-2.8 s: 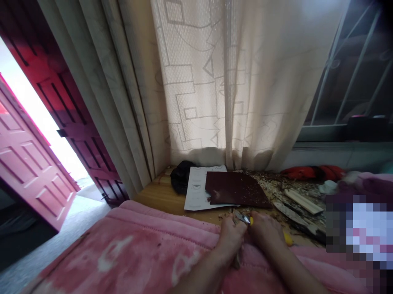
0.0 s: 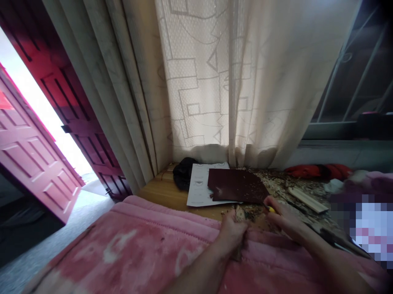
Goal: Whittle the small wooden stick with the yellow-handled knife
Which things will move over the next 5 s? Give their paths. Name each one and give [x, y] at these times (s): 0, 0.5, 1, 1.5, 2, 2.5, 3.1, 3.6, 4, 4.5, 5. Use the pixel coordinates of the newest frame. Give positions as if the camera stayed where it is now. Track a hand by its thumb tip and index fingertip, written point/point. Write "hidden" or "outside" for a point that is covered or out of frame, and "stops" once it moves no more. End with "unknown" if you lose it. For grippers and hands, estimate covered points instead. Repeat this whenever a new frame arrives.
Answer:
yellow-handled utility knife: [272, 211] [270, 213] [276, 219] [268, 232] [272, 231] [267, 213] [267, 209] [259, 214] [257, 219] stops
left hand: [250, 222]/[247, 220] [251, 219]/[246, 216] [250, 228]/[250, 222] [247, 226]/[248, 224] [244, 222]/[244, 219] [244, 224]/[244, 223] [244, 222]/[242, 219] [241, 222]/[243, 217] [244, 219]/[246, 219] [246, 220]/[248, 220] [245, 224]/[248, 223]
right hand: [266, 213]/[267, 211] [258, 214]/[263, 215] [260, 199]/[265, 213] [253, 208]/[255, 225] [259, 209]/[265, 230] [256, 210]/[267, 224] [256, 208]/[264, 217] [256, 215]/[254, 214] [255, 218]/[256, 219] stops

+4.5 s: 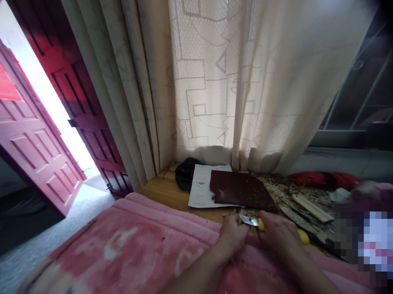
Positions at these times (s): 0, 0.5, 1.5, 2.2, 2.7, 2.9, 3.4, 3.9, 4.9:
yellow-handled utility knife: [262, 225] [263, 226] [270, 218] [261, 226] [259, 226] [259, 226] [259, 225] [259, 225] [262, 215]
left hand: [249, 224]/[251, 225] [247, 229]/[251, 228] [248, 230]/[252, 229] [246, 228]/[248, 227] [247, 227]/[248, 227] [248, 228]/[248, 226] [251, 231]/[252, 228] [249, 234]/[253, 229] unknown
right hand: [259, 224]/[261, 225] [258, 225]/[261, 225] [268, 219]/[269, 220] [259, 224]/[260, 225] [259, 225]/[257, 223] [259, 224]/[258, 225] [257, 226]/[257, 223] [258, 225]/[256, 221] [266, 220]/[263, 219]

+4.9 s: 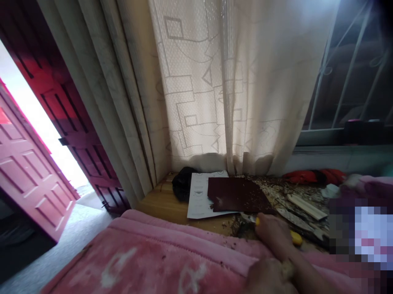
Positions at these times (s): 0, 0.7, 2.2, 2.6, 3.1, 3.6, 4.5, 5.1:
yellow-handled utility knife: [259, 221] [266, 219] [270, 237] [269, 236] [265, 239] stops
small wooden stick: hidden [244, 247] [241, 249] [242, 248] [242, 250] [241, 251] [241, 259] [241, 259]
right hand: [263, 226]/[260, 226] [261, 217]/[264, 224] [268, 237]/[268, 237] [266, 235]/[266, 237] [264, 238]/[263, 240] [261, 238]/[262, 238] stops

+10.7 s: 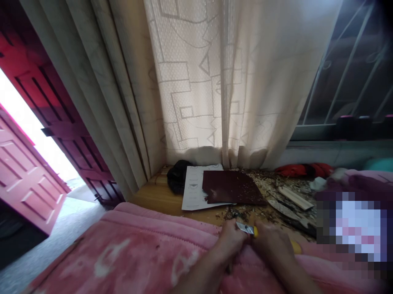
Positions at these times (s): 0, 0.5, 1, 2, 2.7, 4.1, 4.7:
yellow-handled utility knife: [256, 232] [255, 230] [256, 228] [264, 222] [267, 222] [258, 228] [257, 228]
left hand: [246, 237]/[245, 231] [248, 233]/[247, 230] [251, 236]/[250, 234] [245, 232]/[243, 229] [248, 223]/[241, 220] [258, 236]/[251, 223] [258, 236]/[252, 226]
right hand: [252, 231]/[256, 232] [253, 229]/[255, 231] [251, 228]/[255, 229] [263, 223]/[263, 224] [263, 221]/[264, 223] [250, 227]/[257, 230] [251, 228]/[256, 229]

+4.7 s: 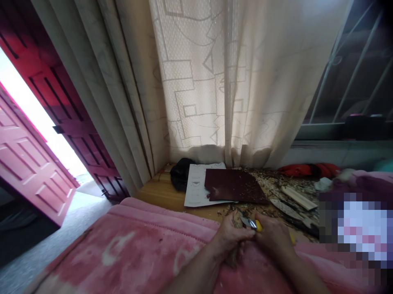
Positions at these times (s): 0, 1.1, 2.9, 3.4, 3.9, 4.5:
yellow-handled utility knife: [259, 226] [257, 227] [256, 223] [262, 215] stops
small wooden stick: [235, 240] [236, 241] hidden [245, 232] [242, 234] [238, 236]
left hand: [259, 233]/[253, 223] [250, 236]/[250, 227] unknown
right hand: [252, 226]/[257, 227] [251, 225]/[256, 225] [254, 223]/[254, 222] [259, 214]/[261, 218] stops

